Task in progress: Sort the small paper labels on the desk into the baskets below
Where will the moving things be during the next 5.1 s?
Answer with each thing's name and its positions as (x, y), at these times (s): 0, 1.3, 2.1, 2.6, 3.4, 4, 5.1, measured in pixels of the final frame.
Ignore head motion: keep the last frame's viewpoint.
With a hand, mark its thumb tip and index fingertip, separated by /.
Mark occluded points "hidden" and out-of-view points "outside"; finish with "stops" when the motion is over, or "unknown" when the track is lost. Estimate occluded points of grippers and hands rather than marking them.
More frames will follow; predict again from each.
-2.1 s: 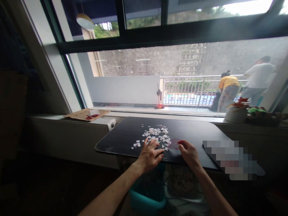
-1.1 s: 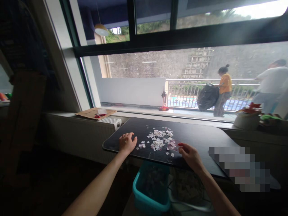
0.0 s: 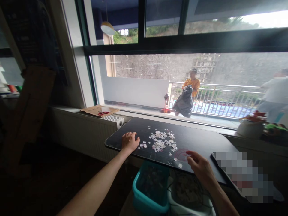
transparent red protractor: (182, 155) (188, 158) (192, 163) (192, 164) (196, 168) (194, 166) (179, 148)
small white paper label: (180, 166) (180, 166) (183, 167) (185, 169) (186, 168) hidden hidden
small white paper label: (176, 159) (182, 162) (186, 168) (189, 171) hidden hidden hidden
right hand: (186, 156)/(183, 153) (195, 160)/(192, 157) (201, 166)/(196, 162) (202, 168)/(197, 163) (204, 171)/(199, 165) (203, 170)/(199, 166) (185, 151)/(183, 148)

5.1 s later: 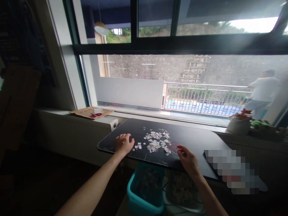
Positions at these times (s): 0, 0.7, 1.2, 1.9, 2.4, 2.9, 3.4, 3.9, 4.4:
transparent red protractor: (174, 148) (176, 147) (175, 149) (170, 150) (166, 156) (173, 153) (172, 153) (169, 154) (166, 157)
small white paper label: (167, 154) (167, 154) (166, 155) (166, 155) (166, 155) (165, 156) (163, 156) (160, 155) (158, 156)
right hand: (179, 150)/(178, 147) (180, 151)/(178, 148) (180, 152)/(178, 149) (175, 153)/(173, 150) (174, 156)/(171, 154) (180, 153)/(177, 152) (179, 153)/(176, 152) (175, 155)/(173, 154) (173, 156)/(170, 155)

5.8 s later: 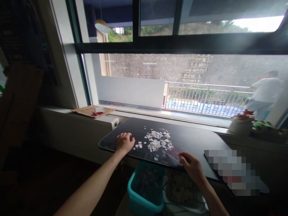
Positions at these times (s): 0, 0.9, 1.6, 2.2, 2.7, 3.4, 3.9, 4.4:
transparent red protractor: (174, 154) (163, 157) (163, 161) (165, 144) (157, 144) (163, 144) (163, 148) (161, 150)
right hand: (179, 157)/(177, 158) (170, 160)/(168, 162) (171, 162)/(168, 165) (169, 148)/(167, 148) (163, 147)/(162, 149) (166, 148)/(165, 149) (166, 150)/(165, 152) (166, 152)/(164, 153)

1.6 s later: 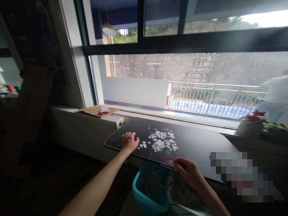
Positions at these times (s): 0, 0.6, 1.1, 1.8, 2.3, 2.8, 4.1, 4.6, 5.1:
transparent red protractor: (168, 161) (169, 145) (162, 144) (168, 144) (167, 148) (166, 150) (163, 157) (162, 154) (171, 155)
small white paper label: hidden hidden hidden (152, 156) (152, 156) (152, 156) (152, 156) (153, 156) (162, 155)
right hand: (175, 163)/(173, 165) (173, 149)/(171, 149) (168, 147)/(167, 149) (170, 148)/(169, 149) (170, 150)/(169, 152) (170, 152)/(168, 153) (170, 159)/(168, 162) (168, 156)/(166, 158) (175, 156)/(174, 156)

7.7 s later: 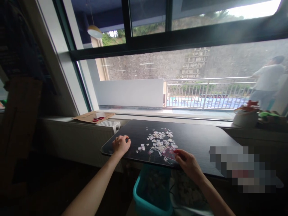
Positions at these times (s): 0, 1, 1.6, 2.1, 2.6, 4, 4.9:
transparent red protractor: (170, 154) (182, 154) (189, 161) (182, 155) (176, 154) (180, 156) (184, 154)
small white paper label: (165, 159) (179, 165) (185, 169) hidden hidden hidden hidden
small white paper label: hidden hidden hidden hidden (169, 156) (175, 156) (181, 159)
right hand: (176, 155)/(173, 153) (190, 159)/(187, 158) (198, 166)/(195, 165) (191, 160)/(188, 158) (182, 155)/(179, 154) (187, 157)/(184, 156) (191, 156)/(188, 155)

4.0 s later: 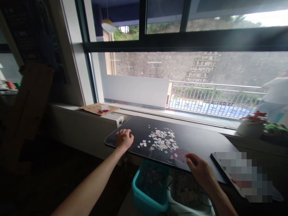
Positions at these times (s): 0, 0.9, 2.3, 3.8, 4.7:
transparent red protractor: (180, 156) (185, 155) (188, 158) (169, 155) (174, 159)
small white paper label: (176, 155) (180, 159) (184, 165) hidden hidden
right hand: (187, 158)/(184, 157) (191, 157)/(188, 156) (195, 161)/(192, 160) (177, 156)/(174, 156) (182, 163)/(178, 161)

